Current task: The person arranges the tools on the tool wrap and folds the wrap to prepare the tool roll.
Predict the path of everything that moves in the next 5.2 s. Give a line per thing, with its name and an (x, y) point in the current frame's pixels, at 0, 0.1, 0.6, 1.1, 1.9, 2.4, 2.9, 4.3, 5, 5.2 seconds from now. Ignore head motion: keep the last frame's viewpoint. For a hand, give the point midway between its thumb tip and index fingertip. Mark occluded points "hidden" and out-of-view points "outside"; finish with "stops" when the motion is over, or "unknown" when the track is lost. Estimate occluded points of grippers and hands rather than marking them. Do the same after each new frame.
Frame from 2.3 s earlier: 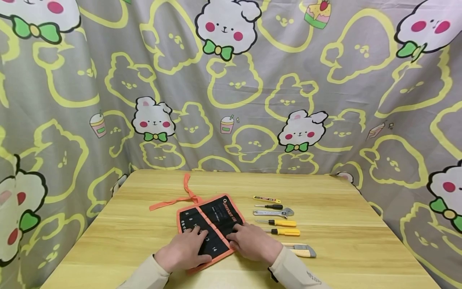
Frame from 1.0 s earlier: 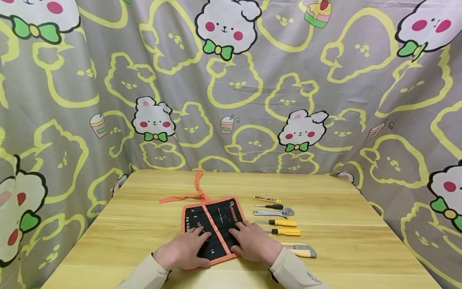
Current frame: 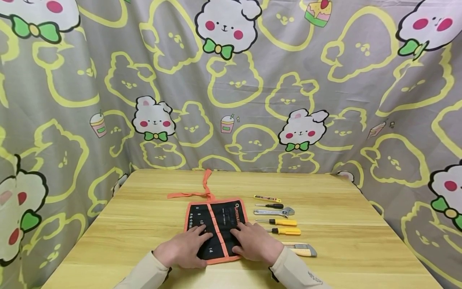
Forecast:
large cream and gray utility knife: (293, 249) (293, 249) (293, 249) (293, 249) (293, 249) (293, 249) (293, 249) (288, 251) (279, 252) (275, 253)
right hand: (231, 243) (231, 243) (232, 243) (234, 240) (262, 232) (280, 236) (293, 246) (295, 251) (286, 249) (284, 250)

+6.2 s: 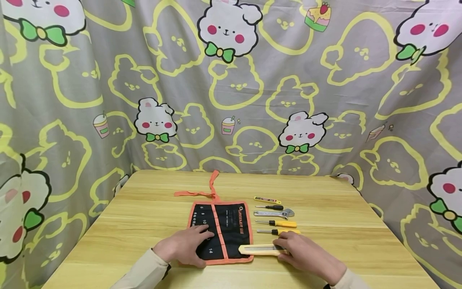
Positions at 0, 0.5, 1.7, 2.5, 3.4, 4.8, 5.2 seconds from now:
large cream and gray utility knife: (266, 250) (262, 250) (251, 251) (246, 252) (241, 252) (236, 251) (237, 252)
right hand: (276, 253) (271, 253) (261, 256) (255, 255) (249, 259) (243, 258) (256, 256)

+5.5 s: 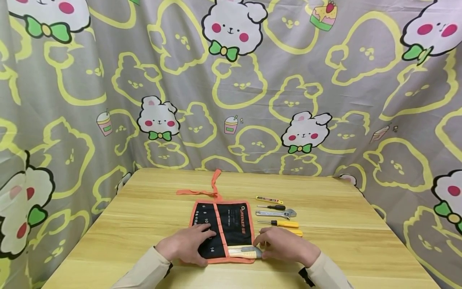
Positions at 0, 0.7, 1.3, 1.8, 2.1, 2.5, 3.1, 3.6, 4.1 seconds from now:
right hand: (258, 256) (256, 255) (253, 256) (250, 255) (249, 256) (247, 257) (246, 257) stops

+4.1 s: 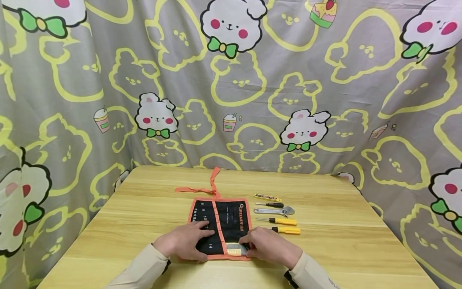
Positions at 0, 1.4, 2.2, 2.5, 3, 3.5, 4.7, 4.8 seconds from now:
right hand: (242, 254) (238, 253) (234, 253) (234, 252) (243, 244) (272, 229) (295, 236) (296, 236)

